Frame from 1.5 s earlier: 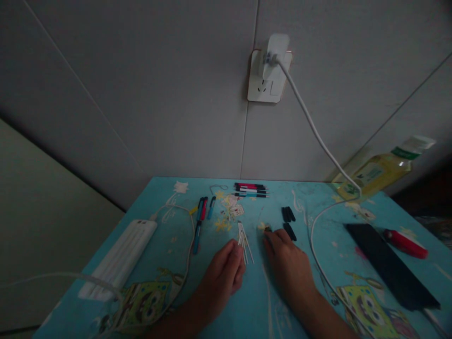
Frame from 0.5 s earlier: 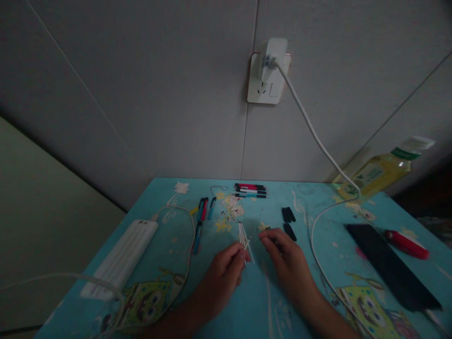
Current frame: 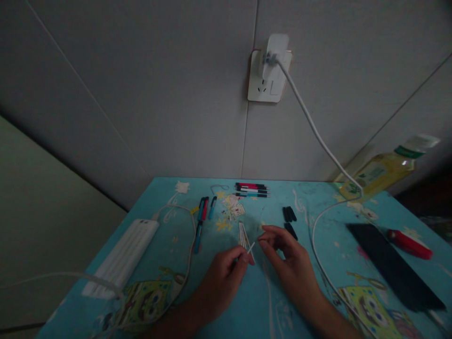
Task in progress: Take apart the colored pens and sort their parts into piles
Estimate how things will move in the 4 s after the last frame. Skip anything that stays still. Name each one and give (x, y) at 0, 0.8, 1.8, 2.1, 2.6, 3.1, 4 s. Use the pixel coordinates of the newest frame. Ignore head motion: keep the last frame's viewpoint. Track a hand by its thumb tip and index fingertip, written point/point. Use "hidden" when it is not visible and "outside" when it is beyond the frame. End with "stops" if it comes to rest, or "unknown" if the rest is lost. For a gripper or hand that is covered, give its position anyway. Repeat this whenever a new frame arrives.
black rubber pen grip: hidden hidden hidden hidden (291, 230) (290, 226) (261, 242)
small pen spring: (259, 237) (253, 244) hidden hidden hidden hidden hidden
left hand: (250, 254)/(253, 267) (248, 254)/(248, 272) (240, 239)/(242, 249) (231, 232)/(235, 241) (232, 233)/(236, 241) (233, 235)/(238, 240) (241, 251)/(243, 249)
right hand: (264, 243)/(264, 230) (284, 232)/(281, 223) (297, 237)/(294, 235) (296, 235)/(294, 235) (296, 236)/(296, 238) (293, 228)/(291, 227) (273, 247)/(267, 245)

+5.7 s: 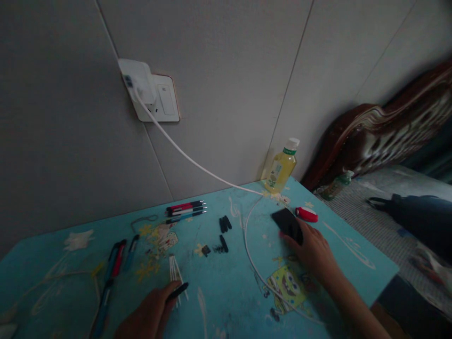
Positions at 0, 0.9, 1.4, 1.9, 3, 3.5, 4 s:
black rubber pen grip: (178, 291) (179, 303) (182, 302) (185, 302) (176, 287) (180, 288) (180, 290)
left hand: (172, 304)/(181, 286) (165, 321)/(178, 302) (170, 321)/(177, 304) (171, 328)/(178, 306) (168, 303)/(173, 290) (172, 303)/(178, 290) (172, 305)/(179, 290)
right hand: (287, 234)/(295, 218) (189, 303)/(171, 304) (184, 314)/(176, 305) (184, 313)/(188, 305) (226, 251)/(227, 248) (201, 277)/(201, 275) (196, 282)/(196, 281)

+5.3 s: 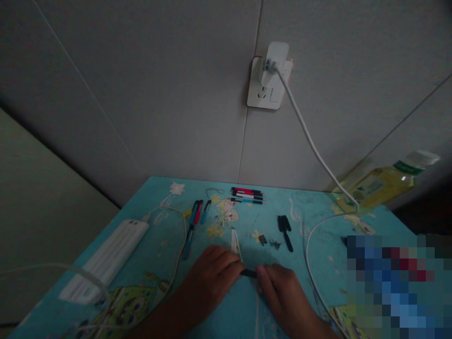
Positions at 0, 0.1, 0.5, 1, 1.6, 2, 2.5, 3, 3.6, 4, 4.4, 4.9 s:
red pen: hidden (239, 262) (242, 245) (235, 253) (233, 263) (234, 274) (232, 275) (230, 268) (231, 255) (238, 253) (259, 218) (248, 203)
black rubber pen grip: (249, 273) (253, 267) (258, 253) (254, 266) (239, 286) (235, 301) (234, 300) (235, 292) (244, 273) (253, 263) (272, 225) (258, 205)
small metal pen tip: hidden hidden hidden hidden (243, 302) (235, 320) (236, 321) (238, 308) hidden hidden hidden hidden
left hand: (239, 275)/(245, 271) (237, 269)/(242, 260) (219, 235)/(222, 234) (217, 239)/(218, 236) (227, 242)/(221, 228) (233, 252)/(233, 240) (231, 249)/(229, 236) (226, 244)/(222, 231) (219, 242)/(214, 226) (219, 241)/(215, 233) (221, 245)/(224, 238) (226, 270)/(235, 267)
right hand: (260, 271)/(262, 292) (264, 267)/(267, 287) (270, 263)/(265, 260) (264, 274)/(264, 296) (238, 312)/(249, 317) (256, 283)/(258, 296) (252, 289)/(257, 304) (248, 295)/(254, 309) (247, 291)/(250, 295) (260, 273)/(255, 276) (279, 231)/(275, 228) (264, 209)/(266, 211)

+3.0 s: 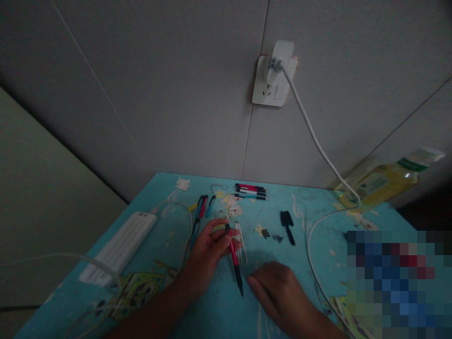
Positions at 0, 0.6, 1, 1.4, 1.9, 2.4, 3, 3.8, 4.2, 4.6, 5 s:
red pen: (234, 257) (235, 246) (241, 244) (261, 212) (251, 198) stops
black rubber pen grip: (239, 278) (247, 262) (256, 253) (275, 218) (261, 200) stops
blue pen barrel: (194, 234) (194, 234) (194, 234) (194, 234) (194, 234) (194, 234) (194, 234) (200, 232) (203, 231) (216, 233) (237, 248)
left hand: (230, 235)/(227, 223) (224, 233)/(219, 218) (224, 232)/(220, 225) (226, 235)/(229, 229) (231, 258)/(239, 256) (234, 265)/(243, 263) (234, 259)/(242, 258) (200, 225)/(200, 222) (206, 230)/(204, 229) (217, 234)/(223, 226) (236, 252)/(242, 244)
right hand: (251, 282)/(257, 295) (250, 278)/(253, 282) (263, 262)/(258, 265) (281, 224)/(278, 222) (266, 204)/(269, 206) (268, 205)/(270, 203) (268, 199)/(270, 200) (249, 253)/(244, 250) (256, 253)/(250, 252) (255, 254)/(248, 252) (242, 263)/(238, 255)

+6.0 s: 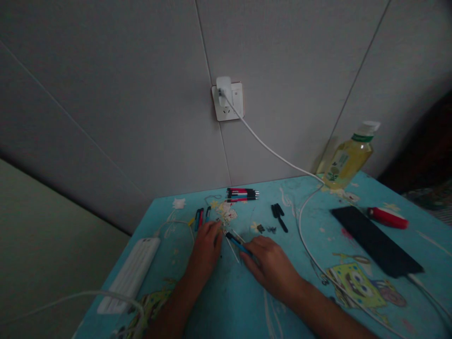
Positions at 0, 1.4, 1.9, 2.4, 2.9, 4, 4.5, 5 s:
blue pen barrel: (239, 245) (249, 230) (245, 244) (248, 240) (246, 241) (244, 247) (245, 241) (246, 237)
left hand: (220, 234)/(224, 222) (233, 248)/(237, 248) (239, 253)/(241, 250) (239, 253)/(240, 251) (217, 231)/(220, 229) (226, 221)/(227, 215) (232, 218)/(234, 219) (225, 235)/(226, 235)
right hand: (244, 256)/(244, 257) (247, 242)/(251, 247) (247, 251)/(245, 244) (248, 247)/(249, 238) (247, 253)/(245, 239) (246, 256)/(242, 245) (247, 254)/(244, 247) (247, 246)/(253, 218)

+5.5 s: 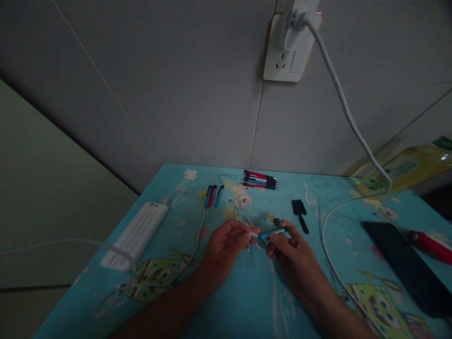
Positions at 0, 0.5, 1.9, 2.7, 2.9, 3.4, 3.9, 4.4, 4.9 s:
blue pen barrel: (272, 234) (264, 239) (235, 228) (237, 241) hidden hidden hidden (229, 247) hidden
white ink refill: hidden hidden (258, 227) (261, 222) (276, 226) (272, 240) (254, 224) (226, 236) (240, 225)
left hand: (250, 235)/(249, 235) (248, 240)/(253, 238) (239, 233)/(245, 225) (248, 237)/(250, 242) (259, 252)/(262, 260) (262, 253)/(264, 262) (248, 241)/(246, 257) (239, 247)/(234, 259) (243, 230)/(244, 243)
right hand: (273, 234)/(278, 225) (269, 239)/(262, 234) (274, 240)/(270, 245) (271, 236)/(264, 236) (273, 236)/(267, 237) (264, 248)/(263, 254) (274, 235)/(267, 225) (279, 235)/(275, 230) (279, 235)/(275, 232)

